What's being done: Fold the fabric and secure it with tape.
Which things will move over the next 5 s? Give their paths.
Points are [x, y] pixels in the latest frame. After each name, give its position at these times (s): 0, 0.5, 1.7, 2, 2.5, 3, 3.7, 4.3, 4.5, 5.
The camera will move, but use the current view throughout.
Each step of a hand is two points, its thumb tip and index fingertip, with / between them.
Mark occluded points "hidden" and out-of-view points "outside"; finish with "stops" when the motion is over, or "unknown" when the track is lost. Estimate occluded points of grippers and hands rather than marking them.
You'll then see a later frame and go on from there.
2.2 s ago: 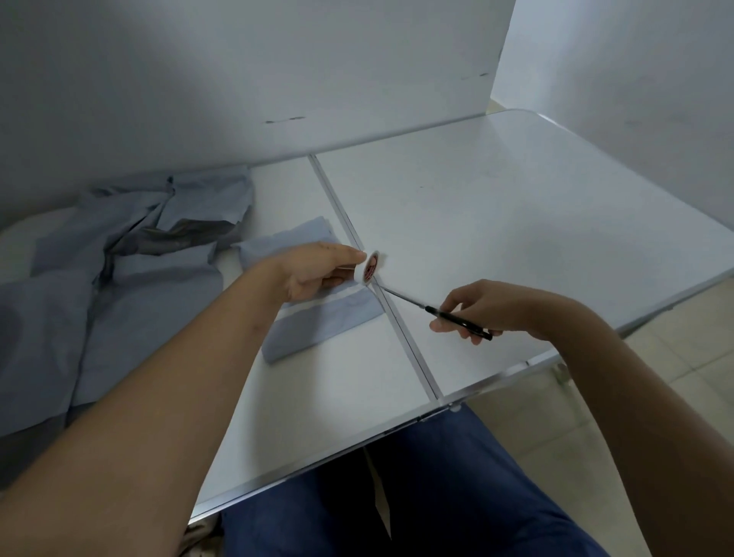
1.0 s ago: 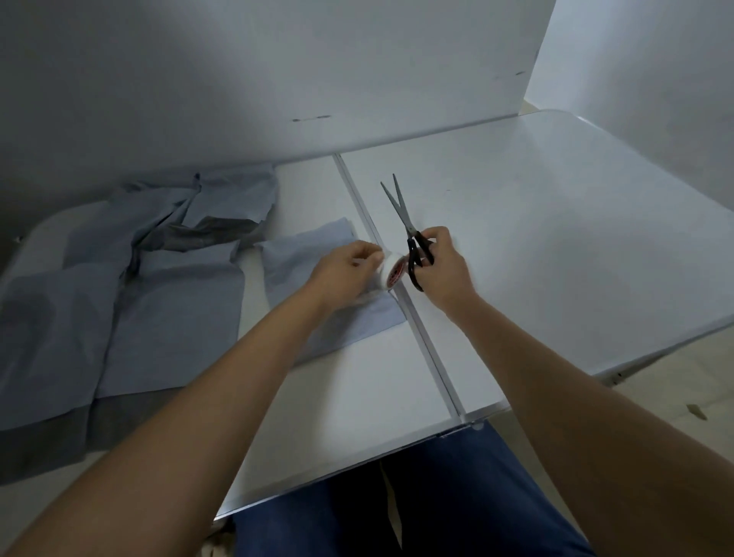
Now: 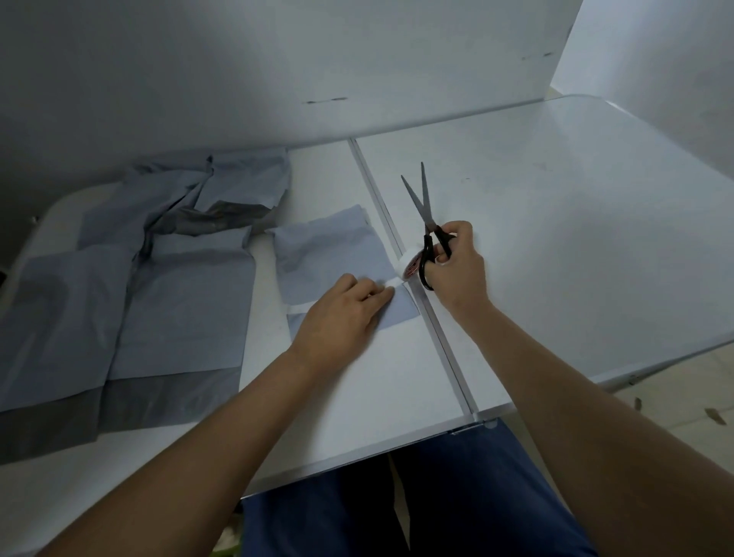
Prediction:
black-handled scissors: [429, 225] [448, 227] [448, 226] [447, 221] [469, 274] [451, 314] [437, 306] [437, 307] [438, 304] [480, 251]
white tape roll: [411, 265] [424, 264] [425, 264] [426, 262] [418, 253] [419, 252] [422, 254] [421, 255] [422, 242] [415, 224]
left hand: [380, 307]/[388, 288] [382, 306]/[385, 288] [428, 261]/[429, 243] [427, 260]/[419, 257] [412, 254]/[412, 252] [413, 252]/[413, 247] [416, 255]/[415, 249] [416, 258]/[414, 252] [416, 245]/[415, 239] [410, 230]/[410, 225]
right hand: [432, 263]/[440, 234] [446, 265]/[456, 236] [444, 264]/[457, 237] [445, 257]/[459, 232] [459, 285]/[467, 288] [443, 324]/[457, 342] [429, 316]/[438, 330] [429, 316]/[437, 333] [427, 315]/[439, 325] [475, 273]/[498, 275]

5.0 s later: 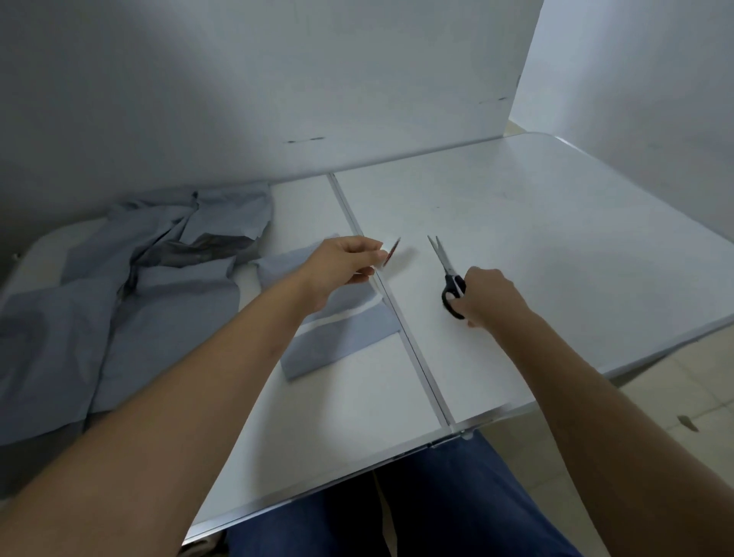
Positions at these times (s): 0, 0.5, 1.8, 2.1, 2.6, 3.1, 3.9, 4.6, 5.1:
black-handled scissors: [450, 273] [444, 260] [447, 253] stops
white tape roll: [389, 250] [417, 268] [448, 271] stops
gray-blue fabric pouch: [331, 310] [331, 310] [331, 310] [331, 310] [331, 310] [331, 310] [331, 310] [317, 282] [315, 279]
left hand: [384, 255]/[384, 252] [412, 273]/[415, 265] [339, 341]/[352, 318] [337, 343]/[351, 317] [315, 353]/[305, 318] [295, 353]/[299, 319] [335, 352]/[322, 317] [315, 305]/[311, 314] [277, 312]/[294, 297]
right hand: [446, 294]/[467, 294] [452, 269]/[453, 245] [366, 335]/[373, 314] [366, 336]/[379, 316] [362, 335]/[377, 305] [362, 332]/[365, 302] [386, 328]/[376, 308] [384, 305]/[375, 302] [384, 300]/[378, 297]

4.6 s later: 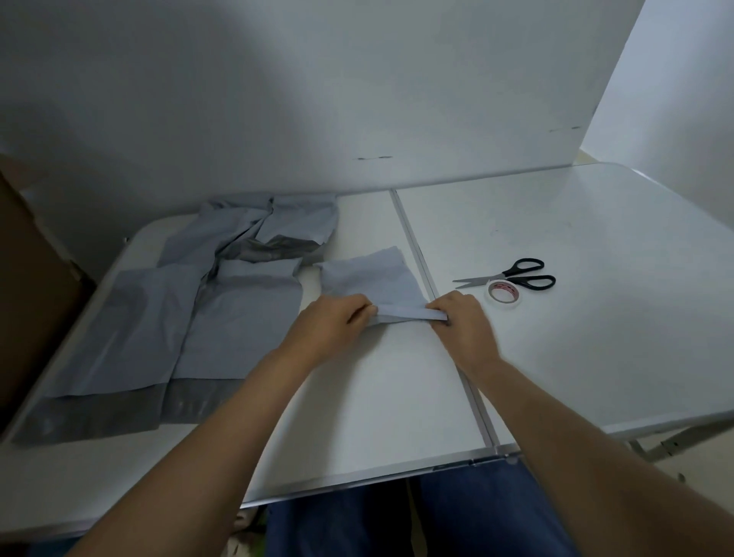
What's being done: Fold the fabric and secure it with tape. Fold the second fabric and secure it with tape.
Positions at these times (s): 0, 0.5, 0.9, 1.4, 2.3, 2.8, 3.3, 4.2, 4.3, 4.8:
gray-blue fabric pouch: [376, 289] [374, 286] [381, 262] [441, 173] [474, 207] stops
gray-blue fabric pouch: [239, 331] [239, 331] [239, 331] [239, 331] [239, 331] [239, 331] [239, 331] [340, 364] [349, 367] [367, 372]
left hand: [373, 310]/[367, 318] [336, 312]/[353, 300] [326, 255]/[344, 245] [407, 136]/[414, 138] [440, 231]/[454, 214] [437, 236]/[455, 216] [371, 264]/[393, 257] [366, 359]/[365, 337] [346, 346]/[354, 336] [337, 327]/[334, 312]
right hand: [436, 319]/[427, 316] [436, 314]/[431, 311] [449, 251]/[436, 239] [491, 147]/[484, 137] [540, 232]/[522, 217] [544, 234]/[547, 210] [438, 249]/[417, 227] [366, 324]/[348, 315] [369, 325]/[352, 315] [346, 346]/[352, 320]

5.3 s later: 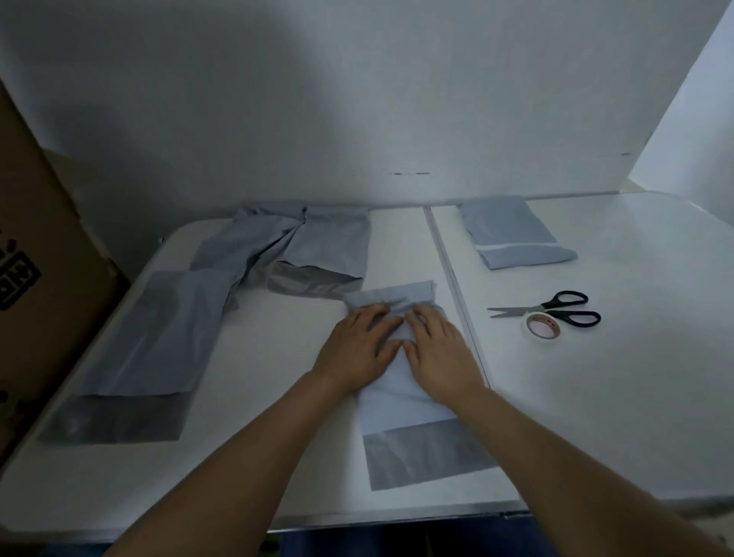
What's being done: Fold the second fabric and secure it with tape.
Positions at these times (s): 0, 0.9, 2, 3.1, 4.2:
gray-blue fabric pouch: [411, 379] [408, 358] [407, 338] [401, 341] [413, 349]
left hand: [397, 340]/[396, 317] [369, 453]/[371, 412] [360, 373]/[349, 357] [354, 395]/[373, 378] [348, 392]/[369, 377]
right hand: [408, 340]/[414, 323] [471, 374]/[446, 376] [464, 367]/[477, 341] [453, 370]/[434, 354] [498, 416]/[487, 402]

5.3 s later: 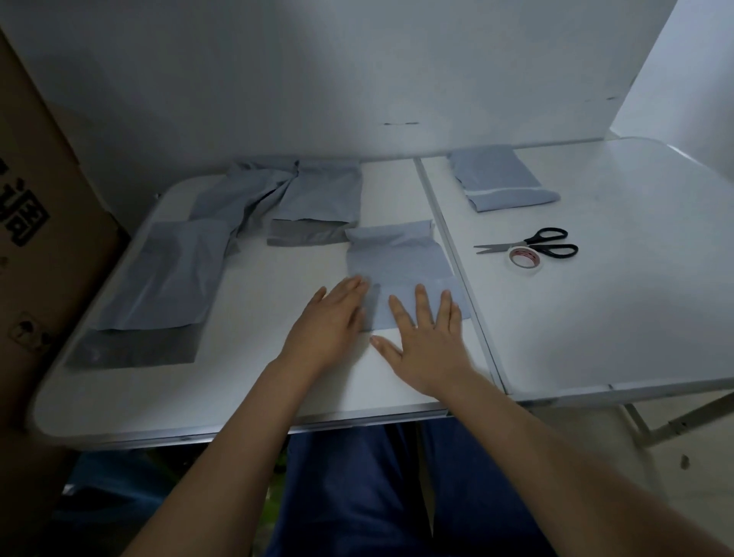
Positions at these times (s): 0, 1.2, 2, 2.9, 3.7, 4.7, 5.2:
white tape roll: [524, 258] [520, 256] [406, 238] [387, 239] [374, 242] [393, 257] [392, 249]
left hand: [358, 307]/[365, 275] [403, 253]/[418, 244] [378, 234]/[390, 237] [371, 234]/[370, 238] [353, 255]/[358, 258] [349, 267]/[350, 268] [349, 264]/[350, 265]
right hand: [376, 335]/[395, 292] [505, 260]/[512, 257] [410, 227]/[399, 238] [384, 235]/[385, 248] [374, 223]/[365, 242] [395, 235]/[389, 250] [400, 225]/[390, 246]

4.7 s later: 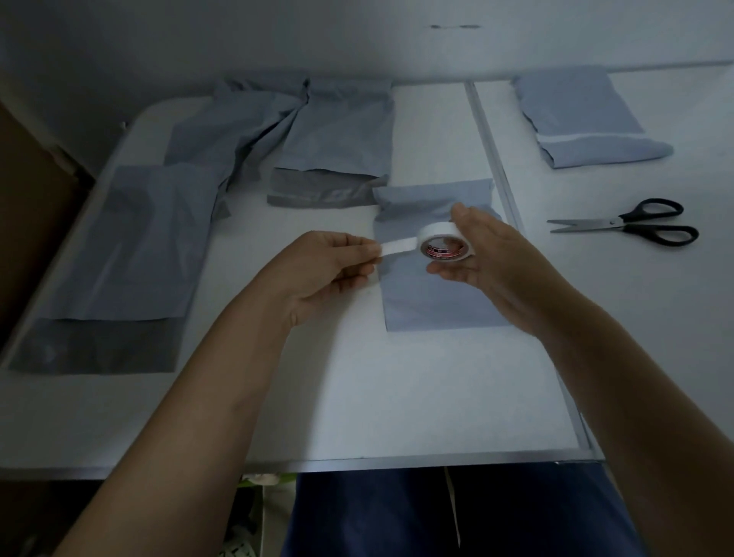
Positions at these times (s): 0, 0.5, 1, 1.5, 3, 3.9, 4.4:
white tape roll: [445, 242] [445, 232] [456, 244] [455, 251] [453, 264] stops
left hand: [380, 251]/[381, 252] [380, 247]/[382, 248] [376, 256]/[378, 258] [383, 256]/[382, 262] [378, 269]/[376, 272] [376, 274]/[376, 278] [380, 276]/[360, 265]
right hand: [450, 210]/[439, 231] [460, 196]/[442, 226] [444, 221]/[463, 245] [435, 242]/[459, 249] [425, 265]/[454, 263] [421, 268]/[449, 261] [422, 270]/[450, 262]

